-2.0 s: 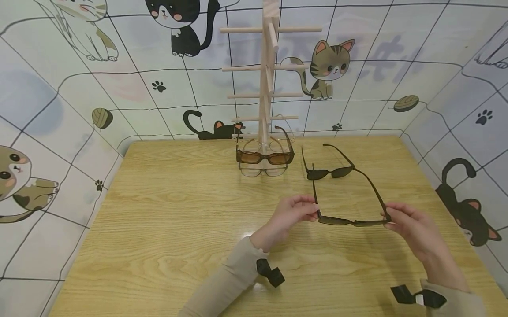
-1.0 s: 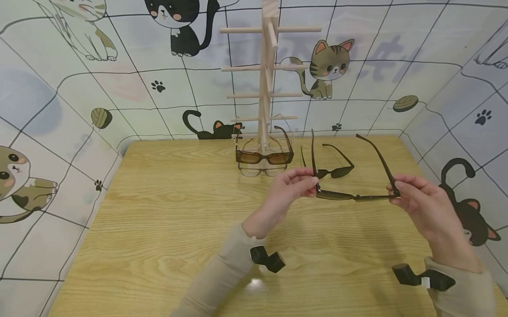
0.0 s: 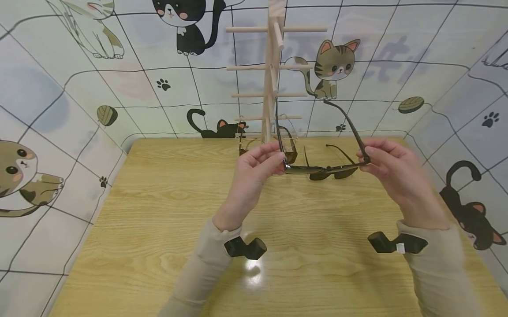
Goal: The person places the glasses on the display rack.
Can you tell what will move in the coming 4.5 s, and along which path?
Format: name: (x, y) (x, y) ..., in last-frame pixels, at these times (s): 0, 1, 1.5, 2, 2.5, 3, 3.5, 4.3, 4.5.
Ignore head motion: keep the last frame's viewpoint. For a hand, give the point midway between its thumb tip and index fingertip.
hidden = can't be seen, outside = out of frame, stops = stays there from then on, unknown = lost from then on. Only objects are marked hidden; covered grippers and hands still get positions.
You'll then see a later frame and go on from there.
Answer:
large black sunglasses: (327, 169) (287, 131) (275, 119) (272, 116) stops
left hand: (286, 153) (246, 112) (235, 101) (235, 101) (234, 102) (234, 112) (237, 128) (262, 151) (274, 158)
right hand: (367, 148) (324, 112) (313, 102) (310, 102) (311, 103) (314, 115) (322, 129) (336, 144) (339, 148)

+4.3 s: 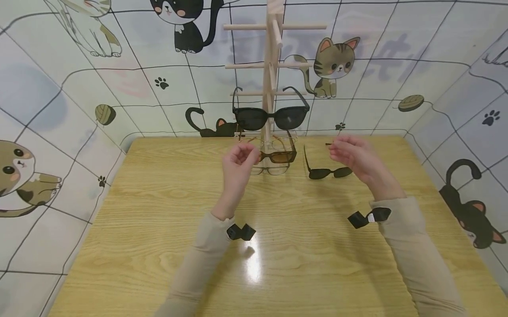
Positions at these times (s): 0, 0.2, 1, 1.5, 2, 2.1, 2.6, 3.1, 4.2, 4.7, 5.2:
narrow black sunglasses: (332, 172) (332, 172) (332, 172) (332, 172) (332, 172) (332, 172) (332, 172) (336, 174) (352, 173) (365, 169) (376, 162)
left hand: (261, 150) (273, 157) (312, 181) (314, 176) (311, 171) (311, 170) (313, 170) (316, 172) (330, 168) (339, 162) (345, 155)
right hand: (336, 143) (339, 147) (356, 157) (363, 160) (362, 162) (362, 163) (359, 164) (363, 168) (387, 170) (402, 167) (418, 161)

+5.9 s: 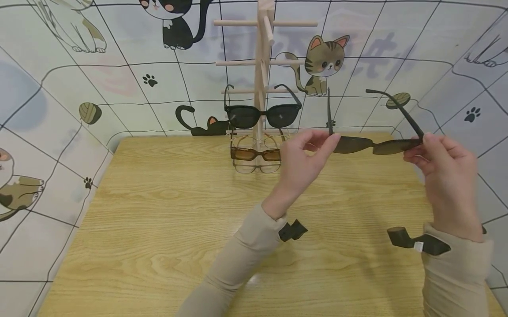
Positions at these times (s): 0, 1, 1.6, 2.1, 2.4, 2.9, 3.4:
narrow black sunglasses: (374, 144) (336, 116) (300, 107) (277, 88) (269, 81) stops
left hand: (339, 138) (296, 112) (257, 104) (236, 82) (229, 75) (229, 73) (228, 79)
right hand: (421, 140) (386, 103) (344, 90) (321, 75) (311, 70) (306, 69) (305, 71)

